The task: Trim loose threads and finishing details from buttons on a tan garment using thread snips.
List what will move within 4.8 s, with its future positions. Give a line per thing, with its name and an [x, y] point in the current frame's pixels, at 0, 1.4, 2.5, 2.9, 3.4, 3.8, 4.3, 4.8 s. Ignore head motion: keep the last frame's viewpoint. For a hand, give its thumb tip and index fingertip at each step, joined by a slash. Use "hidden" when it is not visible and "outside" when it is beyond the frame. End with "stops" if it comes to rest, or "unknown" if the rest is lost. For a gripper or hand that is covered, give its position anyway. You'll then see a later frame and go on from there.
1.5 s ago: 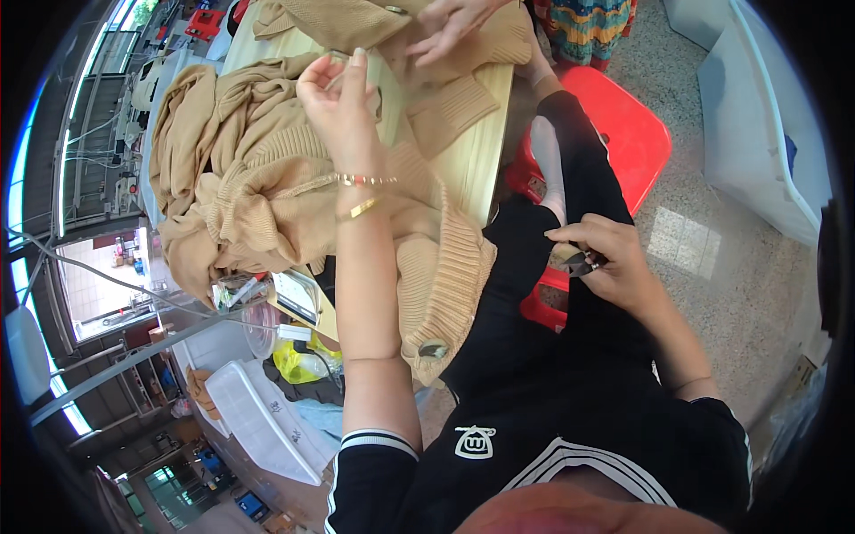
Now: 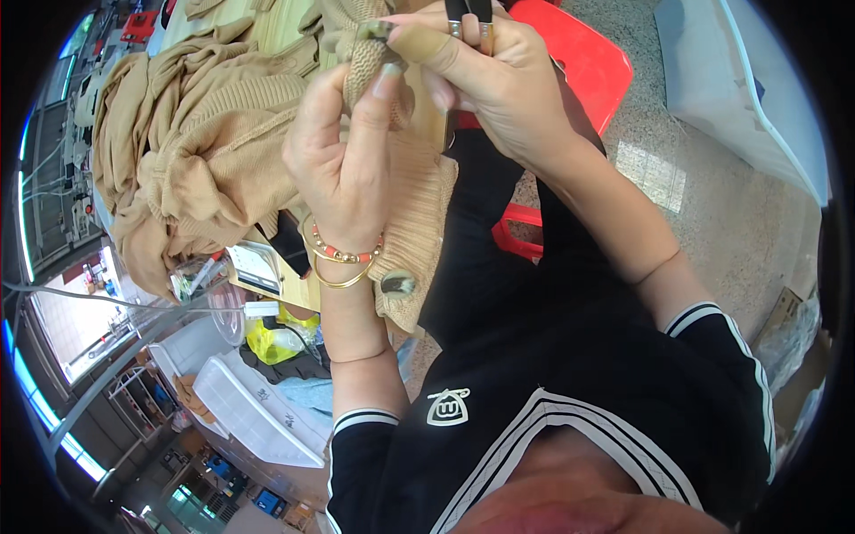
tan knit cardigan with buttons: [367, 53] [400, 235] [418, 228] [431, 233] [429, 249] [418, 257] [405, 273] [401, 276]
metal thread snips: [469, 19] [472, 172] [497, 169] [504, 168] [478, 198] [461, 213] [436, 227] [393, 240]
left hand: [382, 81]/[374, 62] [274, 233]/[263, 205] [331, 294]/[302, 269] [400, 221]/[374, 190] [390, 223]/[370, 212] [372, 244]/[360, 235] [349, 243]/[343, 240] [325, 245]/[320, 235]
right hand: [398, 39]/[369, 37] [429, 227]/[379, 184] [445, 92]/[440, 97] [462, 177]/[447, 154] [445, 209]/[430, 193] [444, 231]/[417, 207] [431, 244]/[391, 215] [411, 250]/[366, 224]

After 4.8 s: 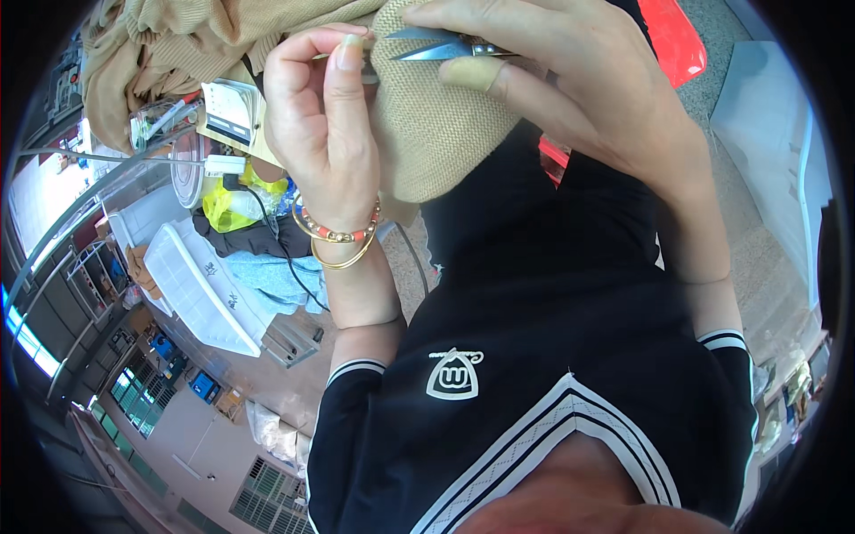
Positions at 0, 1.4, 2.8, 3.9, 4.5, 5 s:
tan knit cardigan with buttons: [430, 123] [434, 119] [502, 101] [497, 105] stops
metal thread snips: [465, 45] [421, 35] [652, 44] [542, 54] [527, 50] [526, 49]
left hand: [342, 46]/[339, 35] [336, 42]/[335, 27] [440, 94]/[439, 66] [415, 40]/[411, 24] [416, 39]/[406, 25] unknown
right hand: [483, 71]/[435, 9] [454, 46]/[414, 14] [668, 91]/[670, 35] [569, 88]/[539, 19] [567, 71]/[547, 27] [568, 73]/[556, 36]

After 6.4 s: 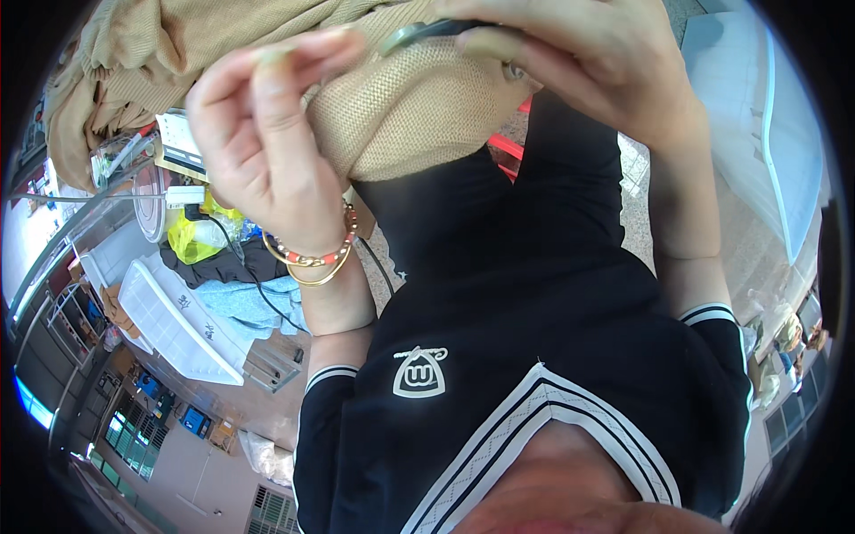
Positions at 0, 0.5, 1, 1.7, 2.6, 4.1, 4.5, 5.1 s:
tan knit cardigan with buttons: [414, 107] [384, 116] [429, 80] [432, 85] [419, 95] [402, 98] [407, 95] [414, 97]
metal thread snips: [452, 27] [515, 44] [610, 19] [517, 103] [504, 44] [471, 18] [449, 5] [414, 11]
left hand: [262, 64]/[261, 48] [324, 172]/[307, 145] [328, 102]/[315, 82] [374, 67]/[370, 49] [367, 79]/[403, 33] [353, 32]/[343, 24] [349, 25]/[341, 15] [330, 17]/[332, 3]
right hand: [498, 46]/[465, 2] [518, 102]/[520, 55] [600, 56]/[600, 16] [496, 106]/[459, 63] [492, 69]/[438, 30] [463, 44]/outside [476, 39]/outside [453, 20]/[385, 1]

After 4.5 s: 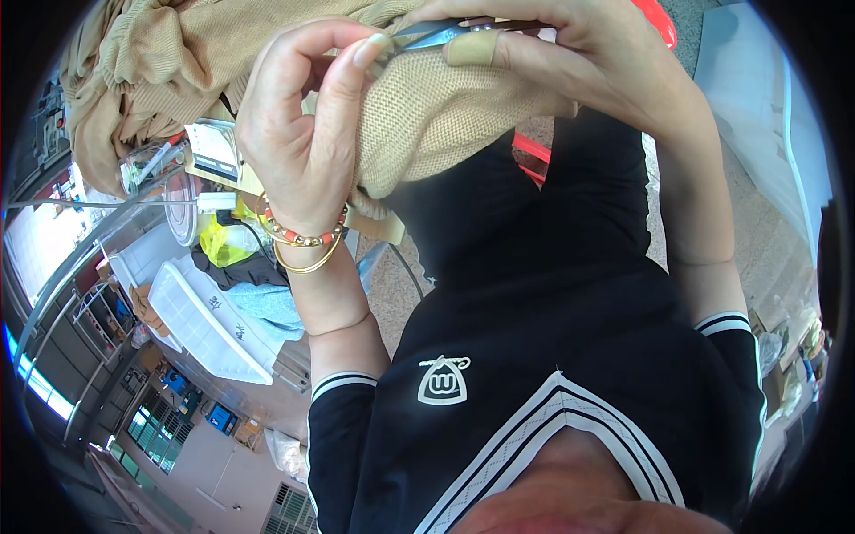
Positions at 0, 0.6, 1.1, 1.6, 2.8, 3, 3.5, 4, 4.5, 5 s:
tan knit cardigan with buttons: [427, 113] [436, 112] [416, 115] [407, 130] [429, 142] [433, 144] [428, 136] [436, 134] [433, 136] [423, 145]
metal thread snips: [457, 31] [430, 29] [479, 23] [552, 56] [490, 96] [480, 86] [483, 69] [481, 75] [481, 76] [433, 87]
left hand: [369, 44]/[361, 34] [350, 36]/[350, 22] [246, 111]/[254, 82] [305, 179]/[301, 159] [383, 112]/[369, 76] [371, 112]/[359, 89] [366, 117]/[346, 106] [389, 99]/[359, 77] [376, 83]/[357, 74] [361, 78]/[343, 75]
right hand: [486, 61]/outside [468, 36]/[401, 20] [464, 58]/[416, 1] [548, 129]/[553, 78] [483, 119]/[414, 55] [459, 93]/[408, 50] [462, 79]/[410, 43] [459, 87]/[416, 41] [442, 94]/[407, 54] [454, 86]/[417, 44]

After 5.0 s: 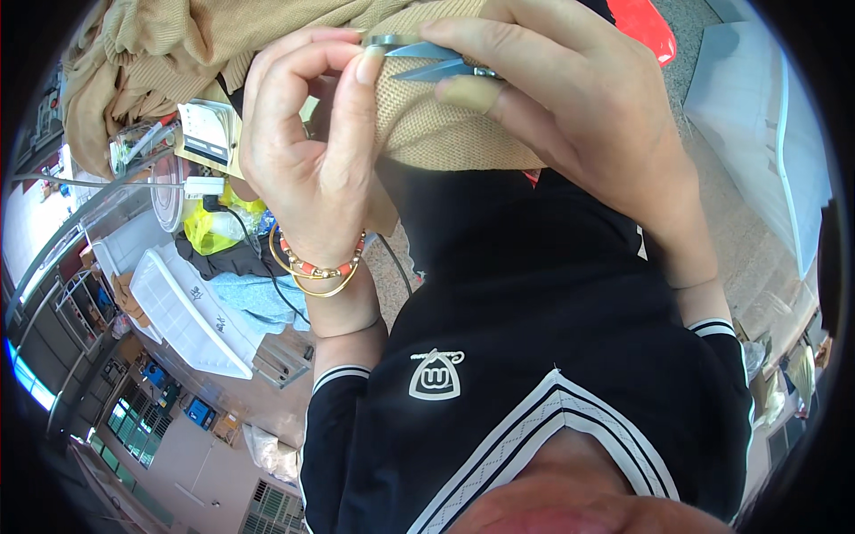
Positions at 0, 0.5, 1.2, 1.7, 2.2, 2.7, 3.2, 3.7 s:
tan knit cardigan with buttons: [434, 123] [416, 116] [419, 114] [401, 106] [381, 116] [382, 140] [358, 132] [350, 128]
metal thread snips: [454, 63] [421, 45] [409, 41] [496, 19] [470, 72] [453, 123] [411, 73] [375, 76]
left hand: [373, 55]/[356, 50] [347, 53]/[341, 51] [347, 43]/[342, 40] [244, 136]/[269, 140] [358, 153]/[337, 111] [339, 133]/[295, 83] [326, 117]/[274, 92] [309, 114]/[277, 105]
right hand: [472, 66]/[447, 17] [480, 77]/[458, 17] [468, 56]/[467, 37] [492, 50]/outside [456, 111]/[401, 21] [427, 122]/[344, 50] [402, 87]/[333, 64] [374, 85]/[322, 69]

